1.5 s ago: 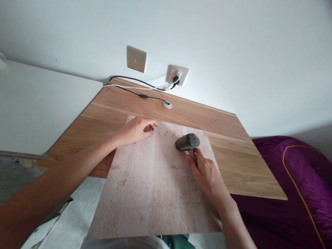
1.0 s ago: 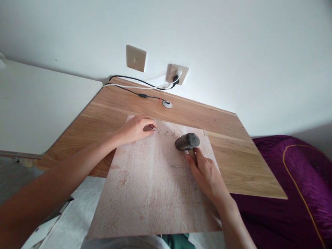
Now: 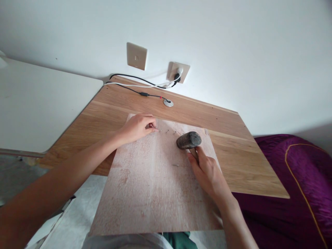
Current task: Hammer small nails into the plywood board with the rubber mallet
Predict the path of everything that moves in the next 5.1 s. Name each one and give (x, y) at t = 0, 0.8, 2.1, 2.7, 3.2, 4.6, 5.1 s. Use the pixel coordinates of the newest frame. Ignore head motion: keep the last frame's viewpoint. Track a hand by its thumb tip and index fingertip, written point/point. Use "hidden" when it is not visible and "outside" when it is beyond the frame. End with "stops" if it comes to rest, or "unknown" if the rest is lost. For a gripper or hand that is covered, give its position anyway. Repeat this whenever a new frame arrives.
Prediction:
rubber mallet with wooden handle: (192, 147) (192, 148) (192, 148) (192, 148) (193, 148) (175, 131) (193, 148)
small nail: (175, 165) (175, 165) (175, 165) (175, 165) (175, 165) (175, 165) (165, 145)
left hand: (157, 129)/(153, 130) (155, 129)/(155, 130) (156, 129)/(153, 127) (154, 127)/(155, 129) (154, 128)/(155, 129) (155, 136)/(155, 123) (178, 166)/(180, 172)
right hand: (190, 154)/(189, 154) (190, 154)/(189, 153) (190, 155)/(189, 153) (191, 154)/(189, 152) (190, 155)/(189, 154) (173, 139)/(171, 140) (192, 153)/(189, 154)

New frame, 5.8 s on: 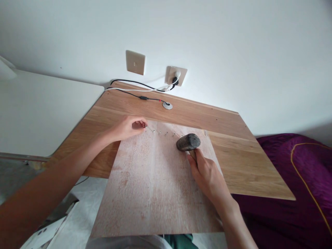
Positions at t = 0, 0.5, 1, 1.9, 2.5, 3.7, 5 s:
rubber mallet with wooden handle: (191, 149) (193, 150) (193, 149) (171, 128) (163, 131) (164, 140) (251, 178)
plywood board: (162, 172) (162, 172) (162, 172) (162, 172) (162, 172) (162, 172) (172, 173)
small nail: (147, 125) (146, 128) (147, 128) (150, 130) (149, 131) (148, 131) (204, 137)
left hand: (145, 129)/(146, 127) (146, 131)/(147, 131) (148, 131)/(148, 130) (145, 131)/(149, 127) (145, 131)/(150, 117) (145, 130)/(150, 121) (148, 127)/(150, 120)
right hand: (191, 156)/(188, 155) (190, 156)/(189, 156) (191, 156)/(189, 155) (165, 135)/(164, 135) (157, 136)/(157, 136) (158, 146)/(159, 140) (184, 235)/(182, 205)

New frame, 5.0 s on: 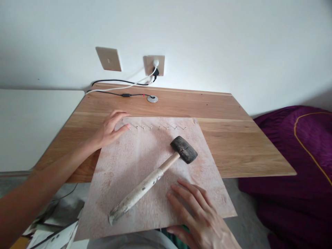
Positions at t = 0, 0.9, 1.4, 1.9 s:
plywood board: (156, 168) (232, 161) (226, 158) (226, 158)
left hand: (129, 125)/(131, 118) (197, 126)/(193, 114) (161, 116)/(166, 114) (160, 118)/(164, 115)
right hand: (169, 229)/(168, 199) (263, 209)/(257, 184) (193, 211)/(184, 213) (146, 160)/(146, 172)

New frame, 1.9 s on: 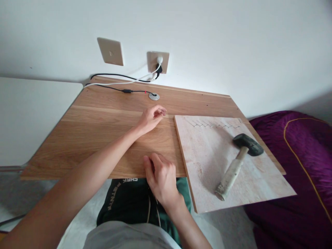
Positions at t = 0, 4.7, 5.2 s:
left hand: (162, 116)/(167, 114) (135, 107)/(123, 115) (131, 108)/(131, 112)

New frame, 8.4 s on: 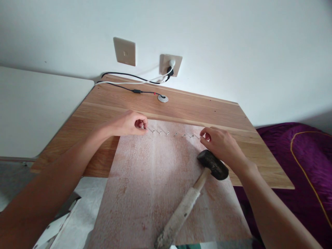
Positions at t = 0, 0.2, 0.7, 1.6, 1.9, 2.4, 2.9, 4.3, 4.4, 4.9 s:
small nail: (146, 130) (146, 130) (147, 128) (149, 129) (150, 130) (152, 143) stops
small nail: (200, 138) (200, 136) (186, 142) (185, 142) (184, 144) (184, 146) hidden hidden hidden hidden
left hand: (145, 132)/(144, 131) (146, 132)/(143, 131) (147, 132)/(146, 132) (150, 132)/(145, 131) (153, 134)/(147, 132) (150, 146)/(150, 145) (152, 133)/(154, 131) (154, 128)/(152, 129) (153, 127)/(155, 127) (153, 129)/(157, 130)
right hand: (204, 137)/(201, 138) (204, 136)/(200, 136) (189, 142)/(187, 145) (189, 141)/(188, 144) (188, 143)/(186, 146) (186, 147)/(185, 148) (198, 136)/(196, 136) (196, 137)/(191, 136) stops

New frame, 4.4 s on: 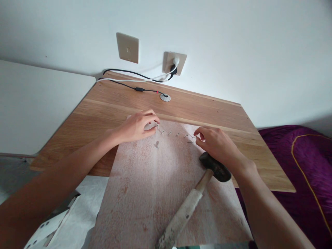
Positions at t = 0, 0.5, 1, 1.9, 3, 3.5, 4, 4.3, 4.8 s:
small nail: (157, 126) (157, 128) (157, 127) (157, 131) (157, 130) (164, 139) (161, 146) stops
small nail: (193, 137) (194, 136) (181, 142) (179, 143) (180, 146) (178, 147) (178, 147) (178, 147) hidden
left hand: (155, 127)/(158, 126) (155, 128)/(160, 130) (156, 129)/(158, 131) (154, 132)/(156, 134) (155, 131)/(158, 133) (164, 138)/(163, 140) (163, 136)/(167, 134) (163, 133)/(166, 134) (162, 132)/(163, 134)
right hand: (199, 137)/(194, 137) (198, 136)/(193, 138) (183, 144)/(180, 145) (182, 146)/(178, 147) (181, 147)/(181, 145) (189, 136)/(187, 136) (188, 135)/(190, 142) (189, 136)/(187, 139) (176, 145)/(174, 147)

